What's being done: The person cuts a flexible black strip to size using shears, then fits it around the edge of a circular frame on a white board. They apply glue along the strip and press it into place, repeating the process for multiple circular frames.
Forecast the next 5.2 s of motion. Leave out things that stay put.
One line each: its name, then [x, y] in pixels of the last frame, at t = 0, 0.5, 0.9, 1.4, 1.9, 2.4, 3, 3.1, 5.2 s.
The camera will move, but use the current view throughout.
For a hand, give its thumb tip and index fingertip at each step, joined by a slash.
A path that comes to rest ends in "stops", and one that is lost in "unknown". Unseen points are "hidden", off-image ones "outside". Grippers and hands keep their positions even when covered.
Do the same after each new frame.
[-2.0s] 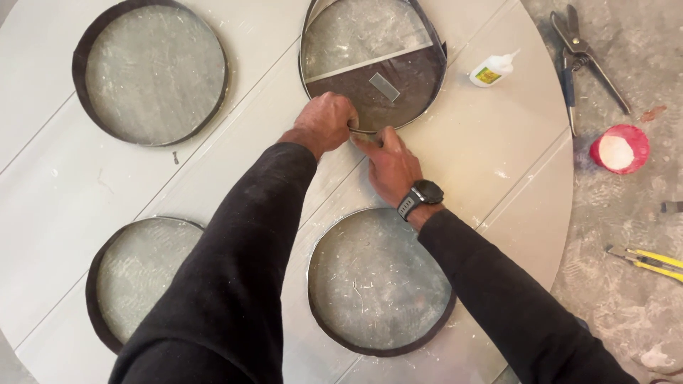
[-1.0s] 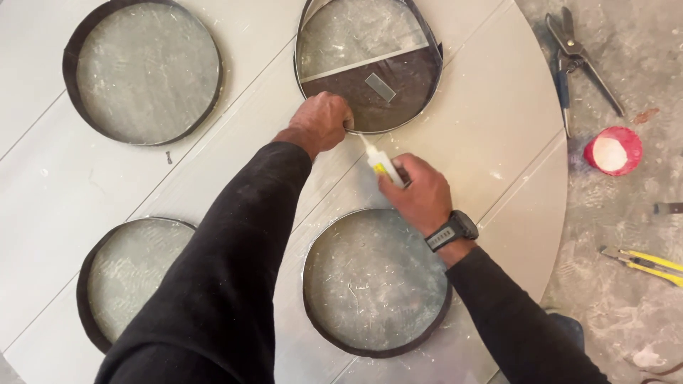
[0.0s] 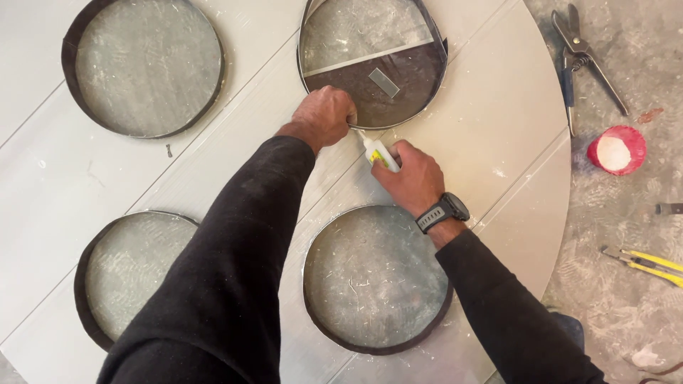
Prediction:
white glue bottle with yellow label: [380, 156] [386, 159] [388, 153] [381, 150] [416, 130] [414, 50] [391, 57] stops
looped flexible black strip: [372, 55] [372, 56] [372, 55] [373, 55] [372, 55] [371, 53] [373, 48] [371, 49] [338, 19]
right hand: [374, 163]/[388, 161] [380, 167]/[393, 163] [382, 162]/[397, 155] [377, 158]/[390, 150] [409, 137]/[418, 131] [411, 61]/[425, 50] [391, 177]/[379, 158] [390, 177]/[378, 158] unknown

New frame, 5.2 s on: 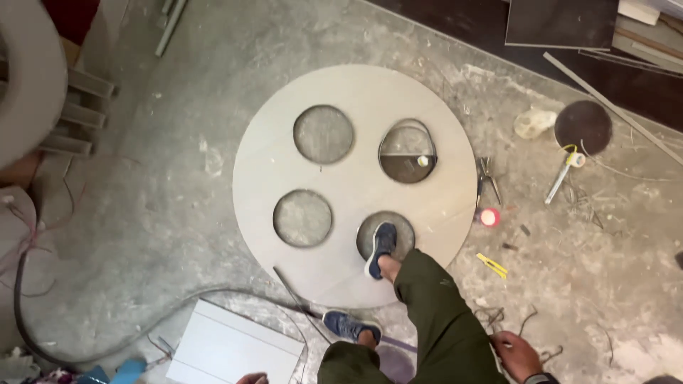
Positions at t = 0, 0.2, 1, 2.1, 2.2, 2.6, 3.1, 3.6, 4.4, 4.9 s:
looped flexible black strip: [408, 151] [408, 151] [408, 151] [408, 151] [408, 151] [408, 151] [408, 151] [408, 151] [410, 163] [412, 165]
right hand: [493, 338]/[489, 344] [487, 270]/[490, 276] [399, 230]/[399, 234] [367, 220]/[369, 226] [369, 217]/[367, 227] [371, 220]/[370, 228] [376, 221]/[373, 228] [365, 195]/[376, 186] [361, 195]/[375, 186] [447, 221]/[445, 223]

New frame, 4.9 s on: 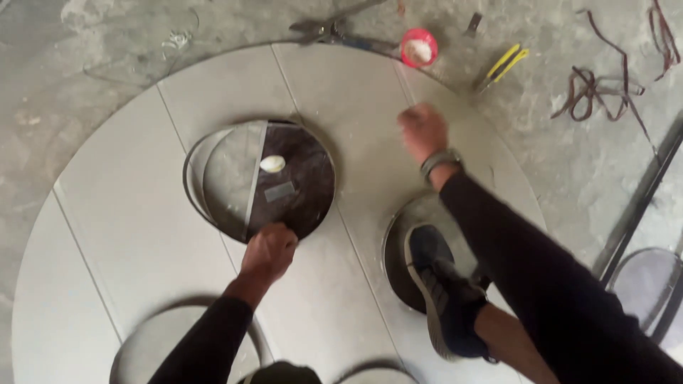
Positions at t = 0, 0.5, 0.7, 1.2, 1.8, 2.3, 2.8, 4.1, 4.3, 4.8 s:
red cup of white powder: [418, 49] [419, 52] [389, 103] [384, 133] stops
right hand: [398, 118]/[400, 123] [424, 73]/[428, 70] [402, 109]/[400, 116] [392, 135]/[394, 134] [379, 145]/[384, 142] [314, 238]/[319, 231] [328, 251]/[311, 240] [337, 251]/[318, 238] [333, 244]/[319, 233] [282, 171]/[288, 153]

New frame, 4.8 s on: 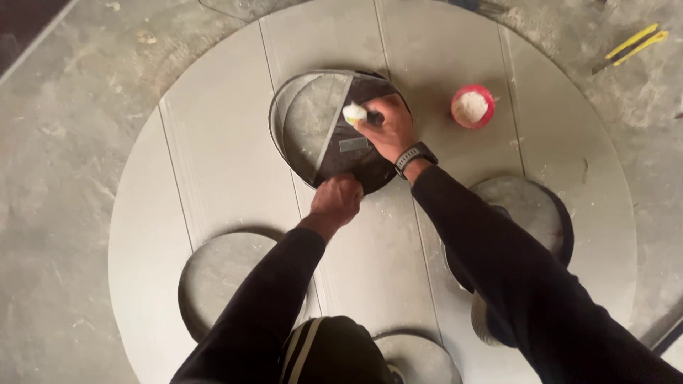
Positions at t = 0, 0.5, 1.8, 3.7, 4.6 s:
white glue bottle with yellow label: [355, 114] [405, 224] [410, 220] hidden [418, 68]
looped flexible black strip: [339, 133] [343, 132] [344, 132] hidden [345, 147]
left hand: [356, 196]/[356, 201] [358, 197]/[358, 201] [357, 196]/[357, 202] [362, 192]/[368, 178] [353, 211]/[362, 212]
right hand: [358, 125]/[367, 109] [405, 232]/[411, 220] [411, 225]/[416, 214] unknown

